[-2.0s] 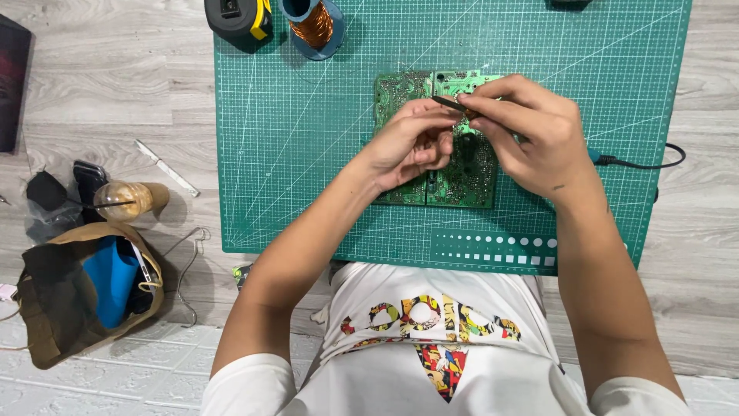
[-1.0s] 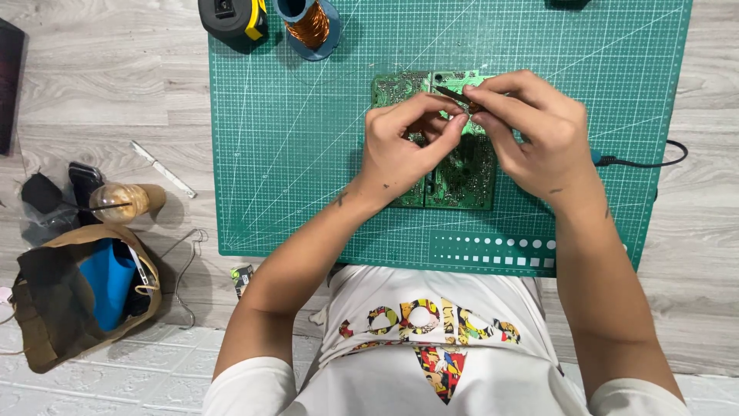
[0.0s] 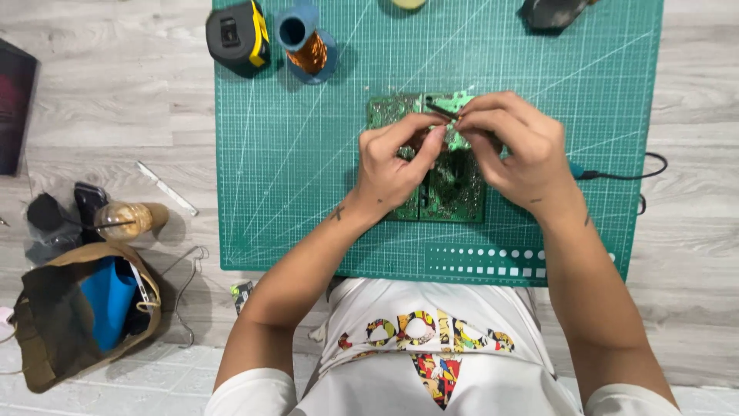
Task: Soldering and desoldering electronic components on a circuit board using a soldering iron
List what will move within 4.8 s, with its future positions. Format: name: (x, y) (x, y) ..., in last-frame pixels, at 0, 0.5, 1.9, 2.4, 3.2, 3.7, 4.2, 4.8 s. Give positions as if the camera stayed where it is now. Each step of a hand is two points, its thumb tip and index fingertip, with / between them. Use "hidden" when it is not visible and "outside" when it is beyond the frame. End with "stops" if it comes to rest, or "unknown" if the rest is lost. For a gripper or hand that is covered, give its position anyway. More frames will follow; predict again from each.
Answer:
teal-handled soldering iron: (501, 144) (482, 158) (489, 142) (500, 144) (497, 141) (518, 133) (528, 139) (525, 129)
short piece of copper wire: (454, 120) (444, 143) (446, 123) (454, 122) (450, 115) (466, 112) (480, 120) (476, 106)
left hand: (441, 128)/(450, 123) (438, 144)/(442, 147) (446, 140)/(442, 122) (447, 130)/(454, 130) (444, 125)/(452, 113) (450, 130)/(451, 109) (460, 134)/(460, 121) (466, 126)/(461, 107)
right hand: (468, 122)/(461, 127) (453, 149)/(449, 142) (460, 125)/(448, 124) (468, 124)/(454, 123) (465, 132)/(452, 125) (478, 121)/(474, 122) (483, 123)/(490, 125) (483, 106)/(484, 116)

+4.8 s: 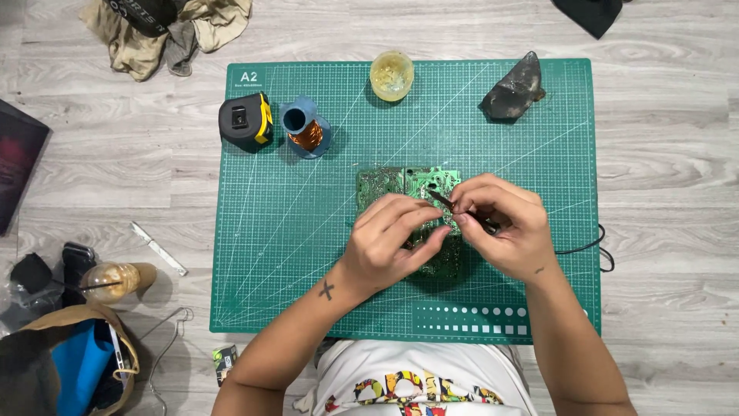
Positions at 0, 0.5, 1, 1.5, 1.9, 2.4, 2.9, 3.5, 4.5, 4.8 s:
left hand: (445, 225)/(440, 212) (435, 207)/(439, 201) (435, 209)/(438, 204) (436, 208)/(438, 189) (443, 222)/(442, 198) (429, 208)/(437, 201) (431, 210)/(432, 205) (427, 218)/(435, 184) (421, 200)/(439, 208) (419, 204)/(438, 205)
right hand: (457, 209)/(458, 216) (458, 201)/(459, 207) (452, 199)/(458, 204) (454, 198)/(459, 203) (454, 198)/(451, 203) (452, 197)/(448, 202) (452, 196)/(453, 199) (456, 194)/(456, 199) (456, 203)/(441, 192) (456, 201)/(441, 189)

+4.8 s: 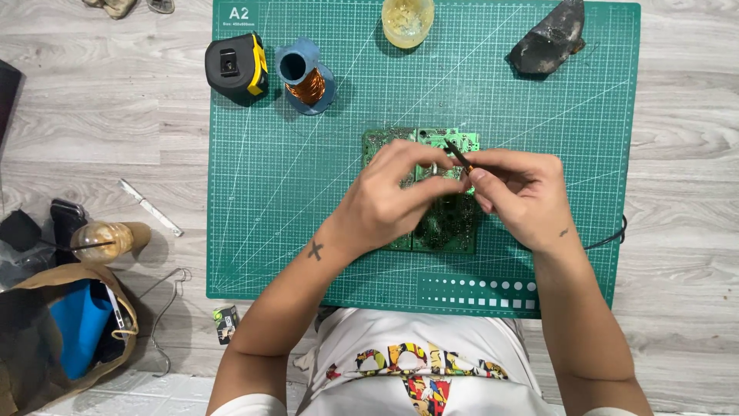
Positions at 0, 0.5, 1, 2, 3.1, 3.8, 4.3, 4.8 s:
left hand: (436, 178)/(461, 181) (446, 176)/(458, 158) (452, 186)/(463, 170) (441, 168)/(450, 197) (448, 178)/(454, 161) (448, 177)/(452, 166) (445, 173)/(451, 170) (436, 175)/(450, 175)

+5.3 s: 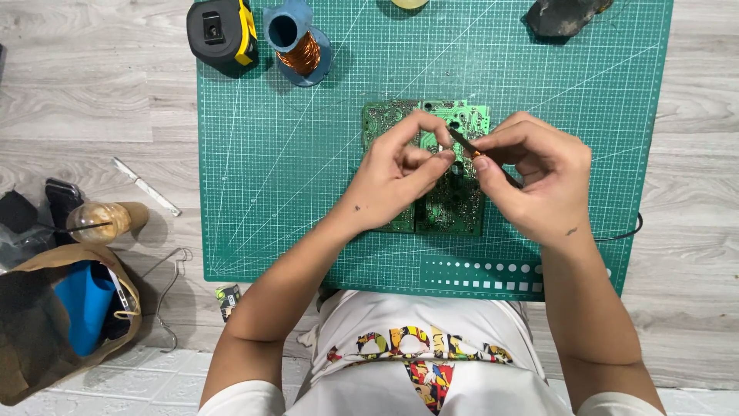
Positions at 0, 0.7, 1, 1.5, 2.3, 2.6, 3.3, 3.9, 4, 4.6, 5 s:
short piece of copper wire: (475, 155) (468, 154) (466, 154) (478, 145) (488, 154) (489, 154) (485, 151) (490, 148) (490, 147) (486, 147) (482, 149)
left hand: (444, 158)/(452, 143) (438, 159)/(450, 158) (445, 163)/(452, 158) (457, 169)/(460, 142) (461, 172)/(471, 162) (453, 157)/(467, 153) (465, 172)/(469, 169) (449, 168)/(465, 162) (445, 158)/(461, 164) (461, 159)/(474, 146) (470, 176)/(471, 160)
right hand: (477, 154)/(476, 147) (473, 153)/(468, 144) (471, 154)/(467, 143) (487, 144)/(480, 134) (489, 150)/(489, 143) (492, 151)/(491, 143) (488, 145)/(485, 140) (495, 143)/(493, 135) (494, 142)/(491, 136) (491, 142)/(485, 136) (492, 142)/(483, 136)

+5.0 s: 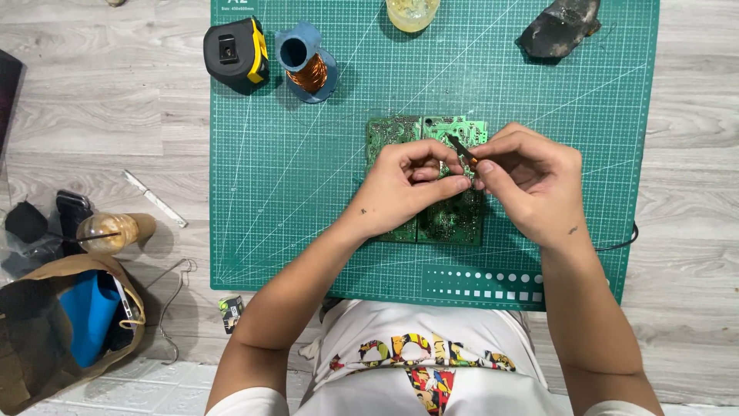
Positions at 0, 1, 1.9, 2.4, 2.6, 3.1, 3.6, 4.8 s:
teal-handled soldering iron: (512, 194) (512, 193) (508, 190) (511, 195) (516, 198) (519, 186) (531, 178) (529, 201)
short piece of copper wire: (473, 163) (476, 164) (468, 161) (484, 160) (506, 153) (526, 135) (527, 133) (537, 160)
left hand: (462, 188)/(464, 173) (467, 185)/(462, 165) (462, 170)/(460, 165) (480, 173)/(480, 166) (505, 165)/(504, 156) (529, 150)/(528, 137) (523, 149)/(518, 133) (532, 176)/(535, 162)
right hand: (483, 157)/(474, 152) (483, 166)/(488, 161) (476, 163)/(484, 158) (489, 157)/(499, 155) (512, 145)/(518, 145) (531, 126)/(532, 124) (548, 144)/(576, 116) (536, 164)/(593, 139)

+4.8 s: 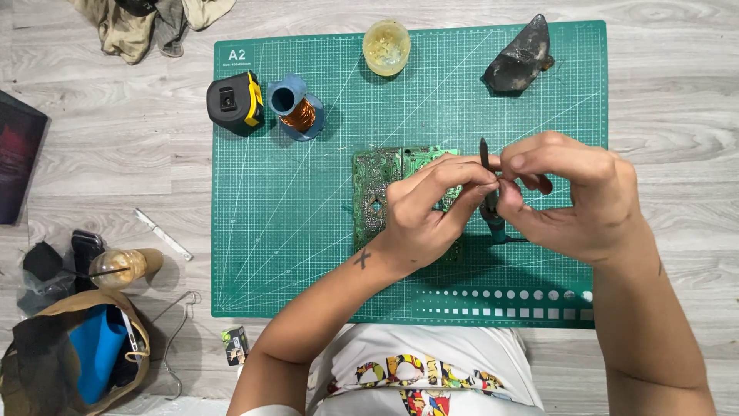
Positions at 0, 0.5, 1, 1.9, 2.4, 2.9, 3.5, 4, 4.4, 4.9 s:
teal-handled soldering iron: (492, 211) (491, 221) (472, 232) (468, 231) (470, 232) (473, 250) (463, 260) (473, 258) (474, 255) (472, 242)
short piece of copper wire: (494, 177) (494, 177) (494, 174) (493, 173) (501, 181) (488, 172) (479, 175) (492, 180) (494, 179) (495, 168)
left hand: (493, 191)/(490, 177) (489, 185)/(487, 170) (487, 182)/(488, 167) (488, 185)/(489, 171) (493, 189)/(494, 177) (480, 170)/(485, 172) (477, 179)/(483, 176) (488, 181)/(491, 180) (486, 180)/(493, 177) (486, 170)/(490, 167)
right hand: (498, 183)/(531, 155) (494, 175)/(514, 186) (505, 199)/(507, 223) (501, 183)/(545, 118) (506, 189)/(530, 102) (495, 176)/(530, 123) (500, 182)/(473, 187) (497, 183)/(488, 159) (499, 186)/(492, 147) (503, 177)/(506, 114)

